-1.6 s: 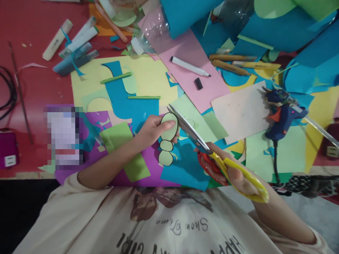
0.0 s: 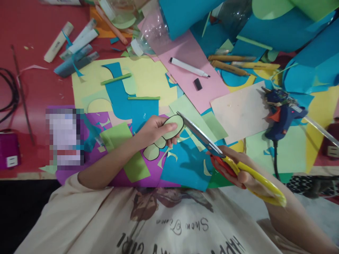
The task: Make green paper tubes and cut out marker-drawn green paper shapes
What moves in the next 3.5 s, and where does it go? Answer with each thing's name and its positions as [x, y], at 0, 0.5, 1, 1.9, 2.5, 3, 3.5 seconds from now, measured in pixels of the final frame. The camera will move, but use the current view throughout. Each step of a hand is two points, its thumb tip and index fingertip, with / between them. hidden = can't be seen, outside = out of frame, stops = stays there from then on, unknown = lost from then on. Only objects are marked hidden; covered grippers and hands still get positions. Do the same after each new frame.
light green paper cutout with black outline: [165, 135] [167, 132] [171, 121] [178, 117] [178, 103] [180, 105] [177, 105]
scissors with red and yellow handles: [223, 157] [224, 124] [208, 108] stops
dark blue hot glue gun: [283, 116] [283, 116] [283, 116] [283, 116] [281, 112] [297, 113] [319, 127]
left hand: [182, 127]/[177, 138] [177, 117]/[181, 130] [166, 103]/[178, 107] [182, 129]/[182, 101] [181, 126]/[183, 97] [180, 127]/[184, 98] [181, 126]/[181, 96]
right hand: [245, 177]/[209, 161] [215, 130]/[215, 117] [198, 122]/[196, 119] [183, 119]/[179, 105] [263, 128]/[273, 127] [277, 126]/[292, 124] [299, 125]/[300, 121]

